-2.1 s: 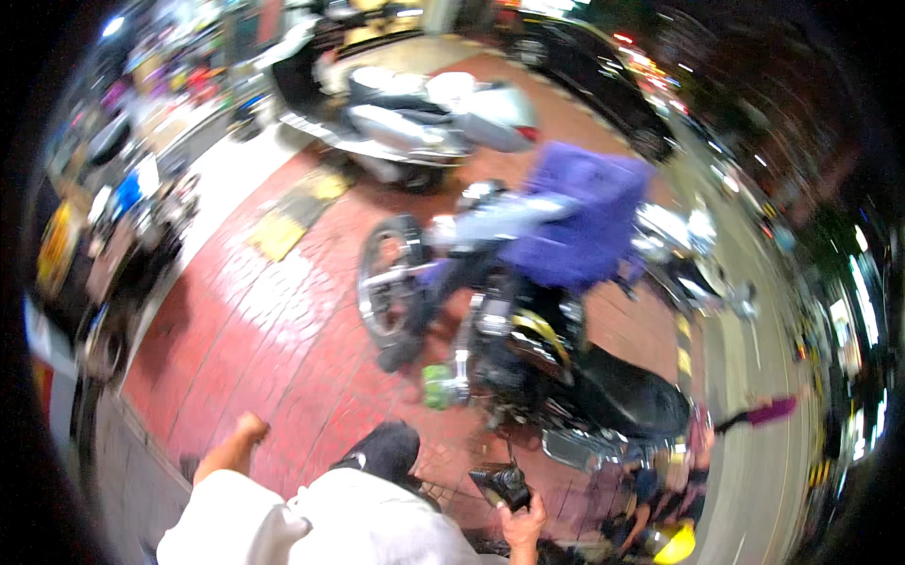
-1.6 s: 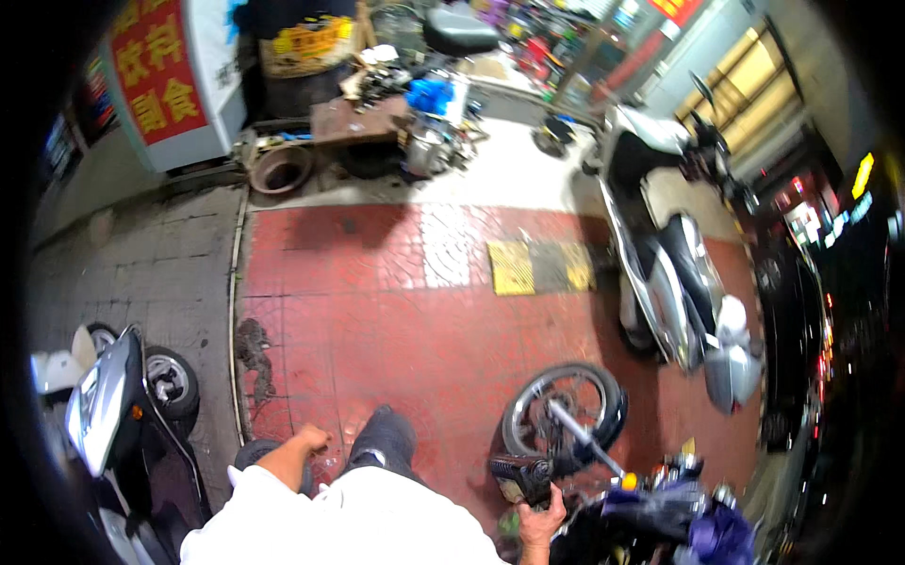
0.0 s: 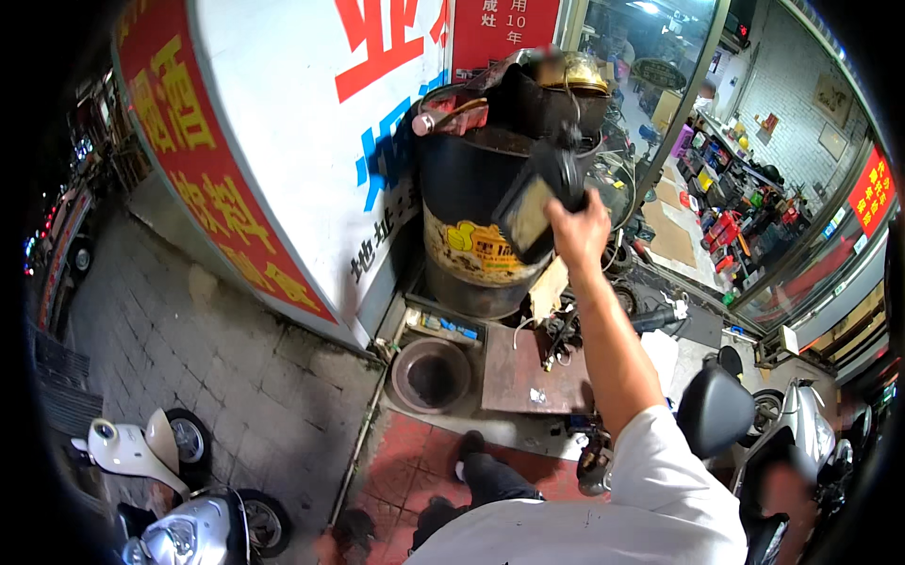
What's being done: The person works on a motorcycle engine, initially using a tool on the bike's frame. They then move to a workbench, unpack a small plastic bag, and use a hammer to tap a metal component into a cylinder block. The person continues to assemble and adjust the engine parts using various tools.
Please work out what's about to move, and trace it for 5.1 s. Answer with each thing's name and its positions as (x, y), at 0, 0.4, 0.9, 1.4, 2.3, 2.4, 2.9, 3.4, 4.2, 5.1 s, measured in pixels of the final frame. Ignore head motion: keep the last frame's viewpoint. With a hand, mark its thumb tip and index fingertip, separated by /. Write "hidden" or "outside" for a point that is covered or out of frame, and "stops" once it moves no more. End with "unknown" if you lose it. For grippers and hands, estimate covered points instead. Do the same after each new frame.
black plastic oil bottle: (540, 202) (503, 121) hidden hidden hidden hidden hidden hidden hidden hidden
small clear plastic parts bag: hidden hidden hidden hidden (537, 439) (537, 439) (517, 458) (592, 486) (706, 550) (784, 455)
left hand: (334, 529)/(340, 529) (365, 541)/(372, 542) (288, 439)/(296, 443) (356, 383)/(354, 386) (303, 482)/(299, 480) (295, 490)/(292, 496) (352, 465)/(346, 464) (573, 486)/(578, 493) (695, 548)/(688, 549) (767, 459)/(763, 461)
right hand: (552, 203)/(571, 191) (520, 98)/(555, 96) (527, 109)/(570, 103) (508, 564)/outside (526, 469)/(537, 472) (529, 454)/(546, 455) (511, 467)/(509, 465) (575, 509)/(570, 502) (681, 559)/(685, 553) (767, 475)/(767, 474)

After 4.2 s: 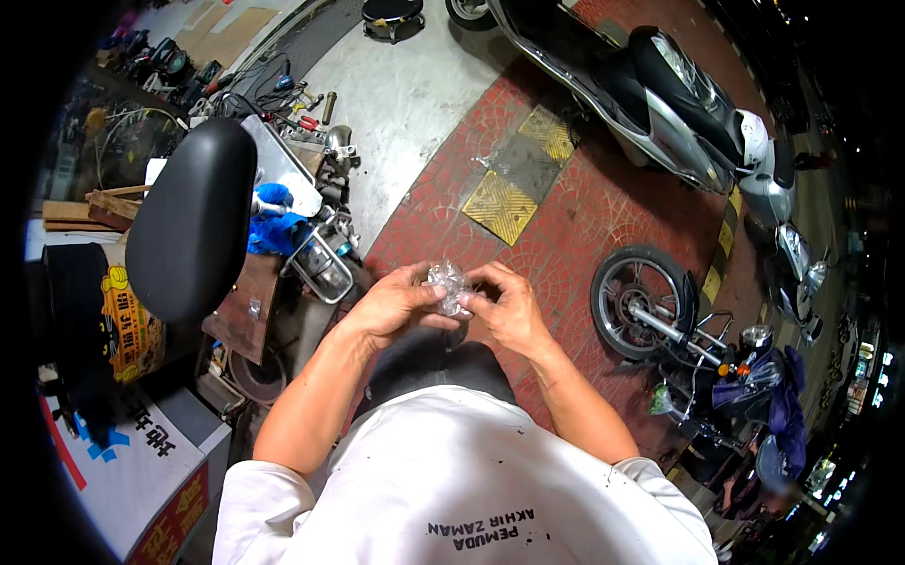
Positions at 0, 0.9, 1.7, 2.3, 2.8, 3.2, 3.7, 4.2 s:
small clear plastic parts bag: (448, 287) (445, 3) outside outside outside outside outside outside
left hand: (446, 285)/(457, 276) (433, 35)/(438, 43) outside outside outside outside/(225, 1) outside outside
right hand: (465, 298)/(464, 283) (478, 40)/(477, 39) outside outside outside outside/(221, 2) outside outside

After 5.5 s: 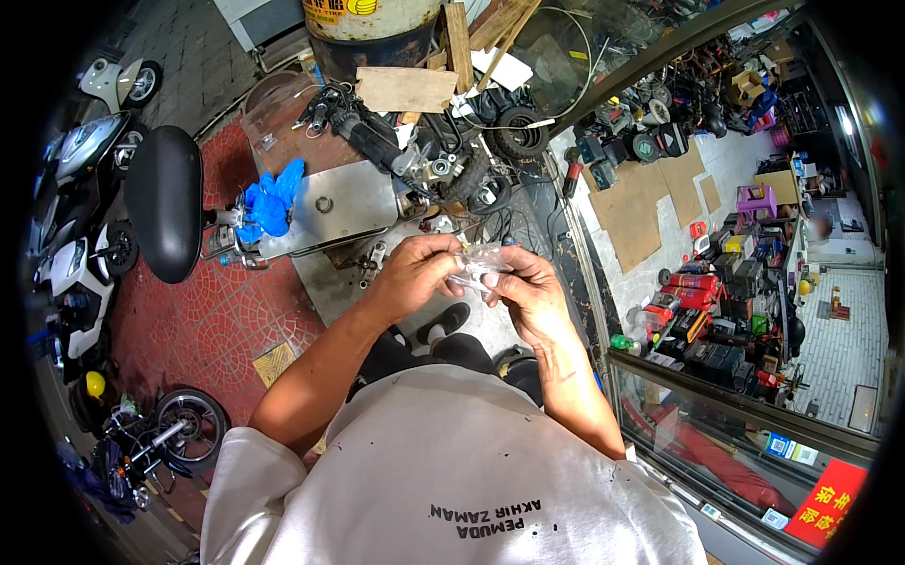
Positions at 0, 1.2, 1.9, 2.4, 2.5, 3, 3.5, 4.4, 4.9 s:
small clear plastic parts bag: (478, 268) (469, 254) (464, 243) (466, 245) (466, 245) (466, 240) (389, 192) (327, 156) (329, 137)
left hand: (457, 262)/(462, 273) (447, 249)/(454, 258) (443, 231)/(452, 235) (445, 231)/(451, 232) (446, 230)/(451, 232) (447, 228)/(451, 231) (407, 247)/(395, 238) (327, 155)/(328, 154) (374, 222)/(380, 230)
right hand: (488, 279)/(482, 259) (489, 261)/(486, 259) (494, 261)/(481, 256) (507, 261)/(488, 251) (507, 263)/(490, 251) (493, 264)/(489, 248) (496, 267)/(499, 265) (541, 331)/(545, 328) (511, 291)/(512, 284)

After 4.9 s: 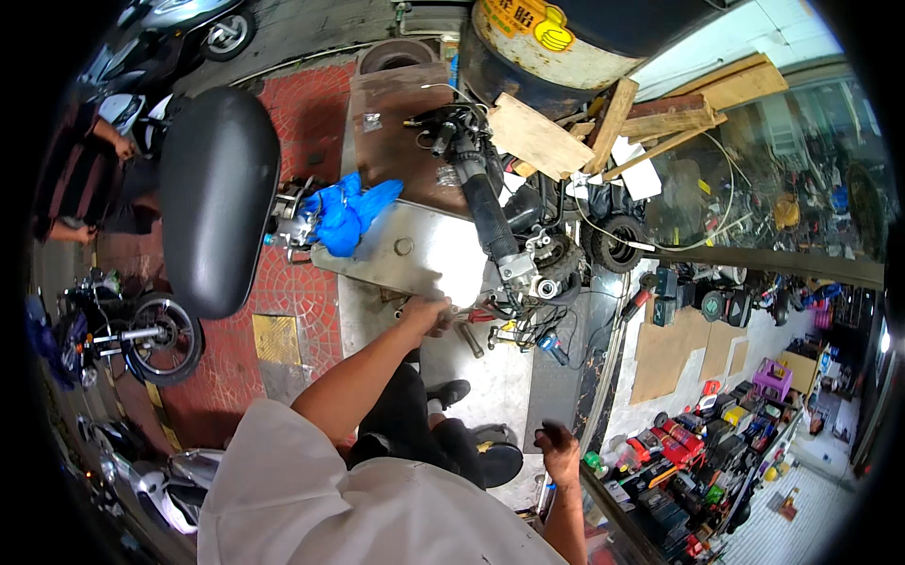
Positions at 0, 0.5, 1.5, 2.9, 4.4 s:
left hand: (451, 299)/(452, 308) (420, 319)/(425, 320) (483, 365)/(485, 367) (471, 350)/(476, 352) (475, 448)/(478, 436)
right hand: (542, 437)/(546, 427) (546, 397)/(550, 391) (463, 448)/(471, 455) (480, 338)/(479, 334) (530, 478)/(533, 466)

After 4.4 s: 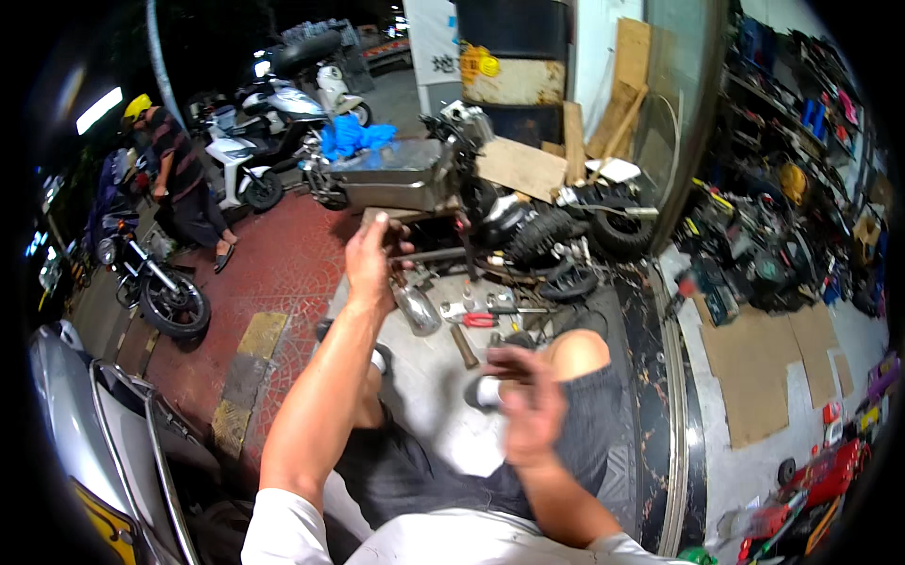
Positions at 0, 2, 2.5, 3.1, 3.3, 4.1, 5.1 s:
brownish steel tube: (464, 346) (464, 346) (464, 346) (463, 344) (484, 327) (673, 455) (671, 449)
left hand: (385, 215)/(400, 226) (456, 145)/(452, 154) (463, 141)/(456, 151) (467, 142)/(458, 156) (463, 142)/(457, 154) (483, 120)/(482, 113) (490, 112)/(484, 114)
right hand: (515, 390)/(519, 347) (638, 316)/(652, 329) (589, 242)/(598, 245) (459, 367)/(473, 364) (487, 345)/(498, 347) (659, 463)/(662, 469) (507, 280)/(515, 281)

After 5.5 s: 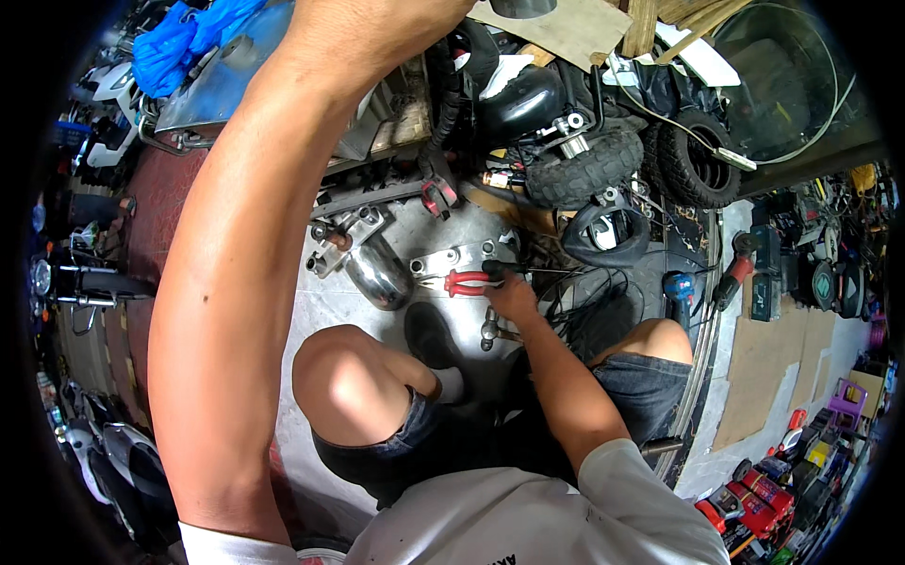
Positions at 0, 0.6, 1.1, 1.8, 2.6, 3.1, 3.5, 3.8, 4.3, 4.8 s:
silver fork triple clamp with stem: (454, 258) (454, 261) (517, 263) (694, 396) (793, 262) (733, 207) (644, 134) (651, 131) (664, 153) (715, 197)
left hand: outside outside outside (637, 288)/(618, 304) (682, 354)/(672, 305) (672, 286)/(658, 251) (560, 163)/(609, 200) (555, 158)/(618, 188) (577, 176)/(616, 209) (685, 314)/(663, 247)
right hand: (483, 290)/(500, 276) (485, 262)/(487, 241) (527, 274)/(542, 265) (805, 307)/(762, 338) (794, 172)/(762, 157) (753, 136)/(693, 106) (705, 126)/(656, 85) (712, 132)/(672, 94) (718, 134)/(659, 88) (738, 147)/(664, 87)

